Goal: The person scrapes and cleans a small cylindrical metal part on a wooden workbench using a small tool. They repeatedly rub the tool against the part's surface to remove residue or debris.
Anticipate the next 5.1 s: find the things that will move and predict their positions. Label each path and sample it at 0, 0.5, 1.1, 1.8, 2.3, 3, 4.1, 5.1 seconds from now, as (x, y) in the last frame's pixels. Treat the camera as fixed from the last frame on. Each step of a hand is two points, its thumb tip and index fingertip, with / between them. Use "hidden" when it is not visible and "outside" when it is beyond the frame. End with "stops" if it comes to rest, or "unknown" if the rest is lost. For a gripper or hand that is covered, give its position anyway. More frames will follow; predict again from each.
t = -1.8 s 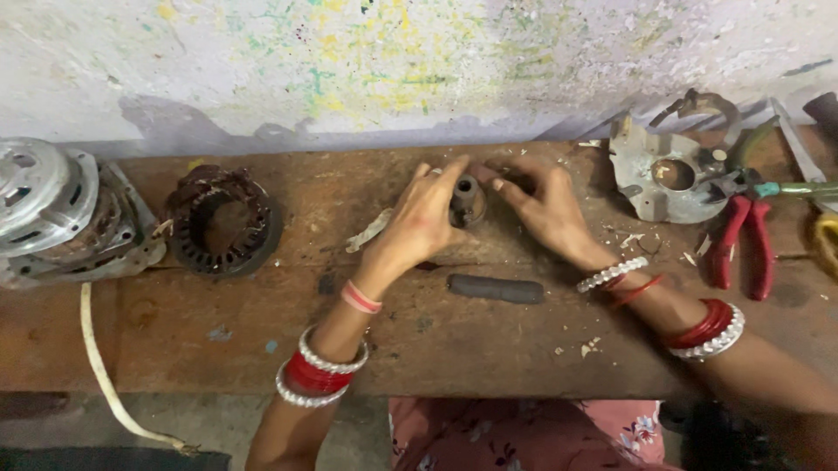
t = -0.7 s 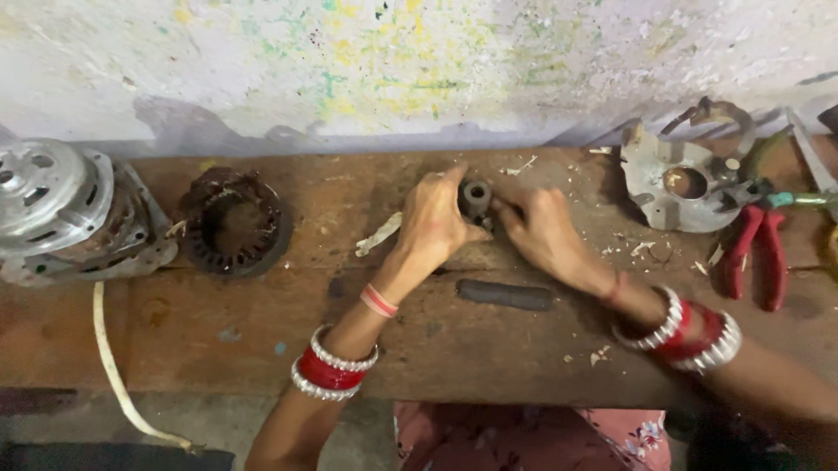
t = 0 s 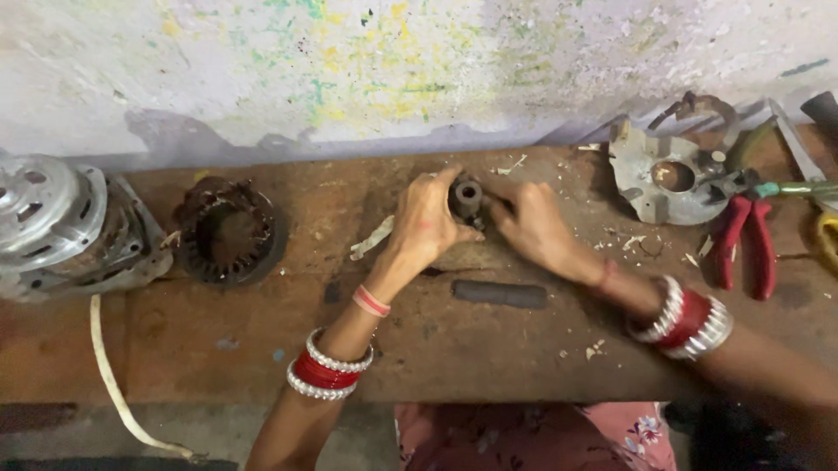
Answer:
small cylindrical metal coupling: (466, 200) (467, 203) (465, 210) (478, 199) (477, 203) (477, 206) (475, 210) (482, 221)
small reddish-brown sandpaper piece: (491, 201) (506, 156) (503, 181) (499, 209) (506, 202) (504, 202) (517, 196) (512, 192)
left hand: (479, 239)/(457, 170) (477, 239)/(464, 162) (476, 252)/(469, 171) (486, 238)/(483, 168) (486, 238)/(480, 170) (484, 240)/(473, 175) (481, 243)/(461, 171) (474, 238)/(484, 197)
right hand: (493, 203)/(479, 177) (520, 170)/(520, 145) (521, 195)/(501, 190) (521, 218)/(505, 209) (521, 210)/(505, 199) (525, 212)/(509, 199) (522, 203)/(526, 194) (519, 199)/(520, 189)

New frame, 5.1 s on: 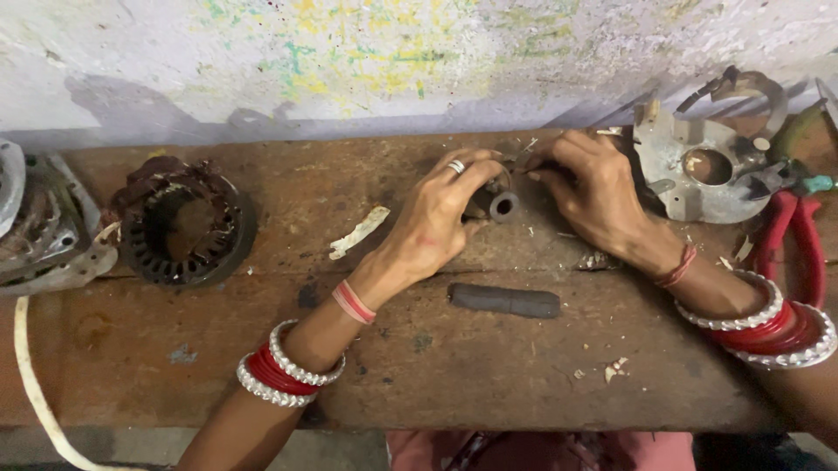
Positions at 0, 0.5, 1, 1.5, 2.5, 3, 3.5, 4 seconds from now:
small cylindrical metal coupling: (492, 200) (482, 188) (467, 177) (472, 183) (465, 183) (469, 184) (471, 187) (477, 186)
small reddish-brown sandpaper piece: (529, 166) (529, 166) (532, 166) (535, 183) (523, 195) (534, 189) stops
left hand: (482, 222)/(497, 169) (489, 220)/(486, 151) (486, 217)/(464, 132) (484, 227)/(459, 131) (485, 225)/(468, 151) (488, 223)/(473, 157) (485, 230)/(469, 152) (466, 201)/(454, 171)
right hand: (537, 176)/(539, 163) (535, 176)/(538, 167) (534, 179)/(539, 163) (545, 180)/(524, 172) (507, 195)/(520, 183) (507, 198)/(514, 167) (511, 193)/(513, 166) (520, 188)/(521, 174)

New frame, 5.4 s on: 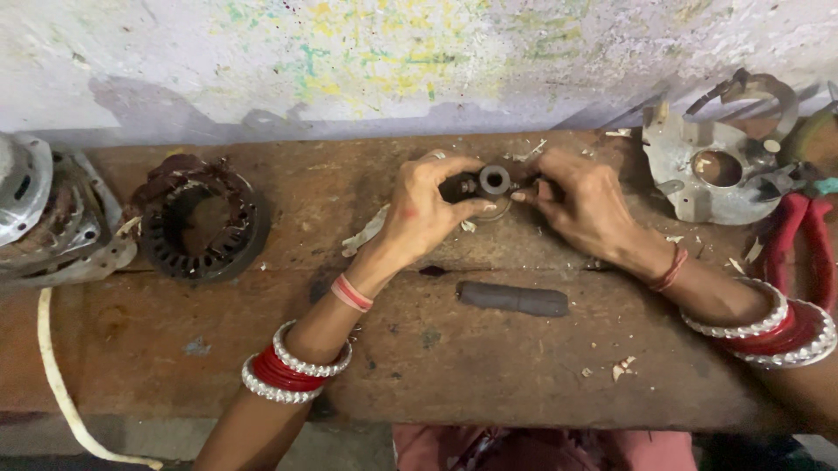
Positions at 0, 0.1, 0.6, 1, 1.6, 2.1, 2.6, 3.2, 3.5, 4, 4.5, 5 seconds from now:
left hand: (490, 207)/(480, 166) (491, 207)/(483, 166) (491, 207)/(485, 168) (494, 228)/(486, 161) (496, 231)/(488, 159) (502, 230)/(496, 162) (489, 231)/(484, 163) (484, 229)/(486, 165) (490, 227)/(480, 158) (489, 230)/(482, 157) stops
right hand: (533, 191)/(534, 179) (542, 182)/(538, 184) (538, 191)/(519, 159) (524, 194)/(521, 164) (548, 192)/(531, 173) (518, 198)/(524, 175) (508, 198)/(512, 169) (534, 185)/(515, 168) (513, 201)/(516, 178) (519, 196)/(520, 175) (521, 188)/(518, 173) (551, 176)/(544, 174)

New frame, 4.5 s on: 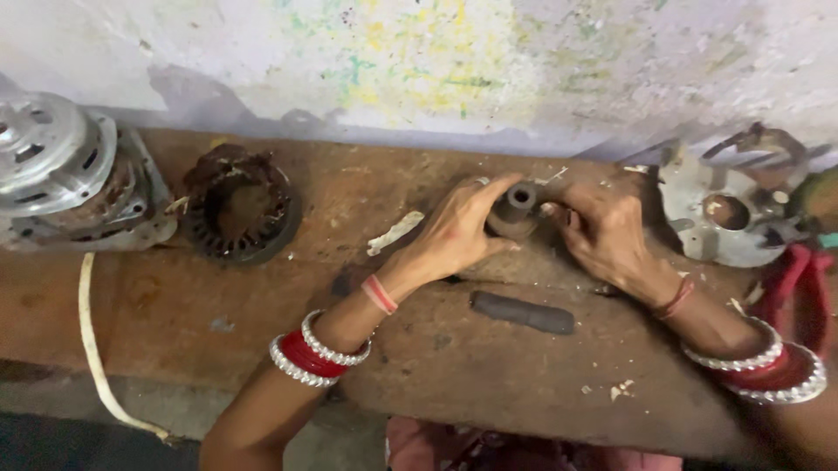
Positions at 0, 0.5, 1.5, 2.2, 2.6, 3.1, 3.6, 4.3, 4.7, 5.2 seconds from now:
small reddish-brown sandpaper piece: (574, 220) (558, 221) (529, 224) (526, 226) (521, 227) (582, 208) (562, 226) (558, 232) (556, 229) (564, 231)
left hand: (517, 248)/(518, 174) (514, 249)/(513, 170) (515, 251)/(520, 168) (512, 252)/(515, 171) (515, 256)/(520, 180) (527, 245)/(497, 182) (526, 247)/(520, 183) (519, 252)/(527, 176) (521, 254)/(526, 165) (489, 225)/(485, 200)
right hand: (551, 208)/(549, 194) (582, 200)/(575, 197) (550, 233)/(534, 221) (540, 233)/(528, 225) (539, 235)/(526, 228) (543, 217)/(559, 185) (541, 224)/(548, 199) (551, 222)/(548, 196) (549, 223)/(550, 196) (557, 221)/(554, 194)

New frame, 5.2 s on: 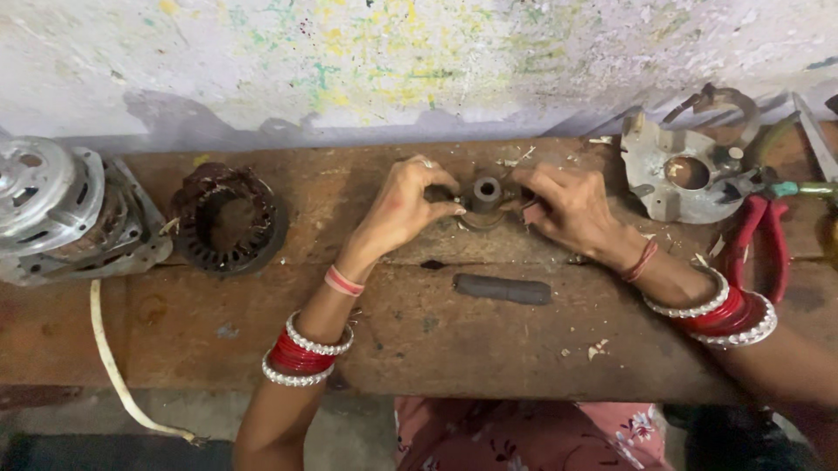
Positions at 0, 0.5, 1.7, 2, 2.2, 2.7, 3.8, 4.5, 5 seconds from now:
left hand: (461, 213)/(454, 190) (463, 211)/(460, 192) (476, 231)/(475, 165) (479, 242)/(486, 162) (479, 245)/(482, 168) (480, 240)/(485, 169) (484, 238)/(484, 171) (485, 237)/(485, 172) (484, 240)/(484, 160)

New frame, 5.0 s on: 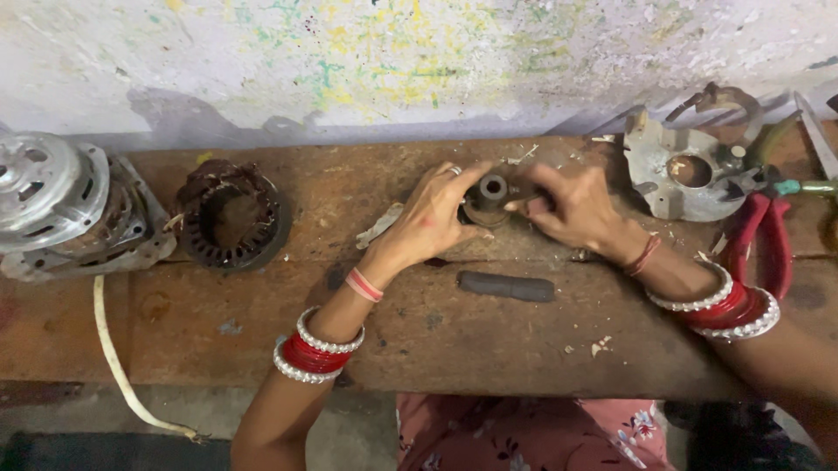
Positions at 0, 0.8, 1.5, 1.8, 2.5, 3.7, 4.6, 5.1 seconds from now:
small reddish-brown sandpaper piece: (537, 205) (522, 175) (503, 206) (486, 215) (506, 210) (507, 213) (503, 212) (502, 204)
left hand: (488, 239)/(487, 159) (490, 241)/(485, 167) (490, 237)/(486, 163) (488, 233)/(486, 165) (490, 236)/(485, 160) (489, 231)/(484, 156) (483, 231)/(481, 158) (293, 189)/(283, 139)
right hand: (516, 200)/(521, 175) (528, 173)/(529, 163) (531, 211)/(511, 204) (512, 219)/(494, 213) (525, 212)/(506, 210) (526, 215)/(515, 217) (521, 214)/(507, 213) (515, 211)/(509, 207)

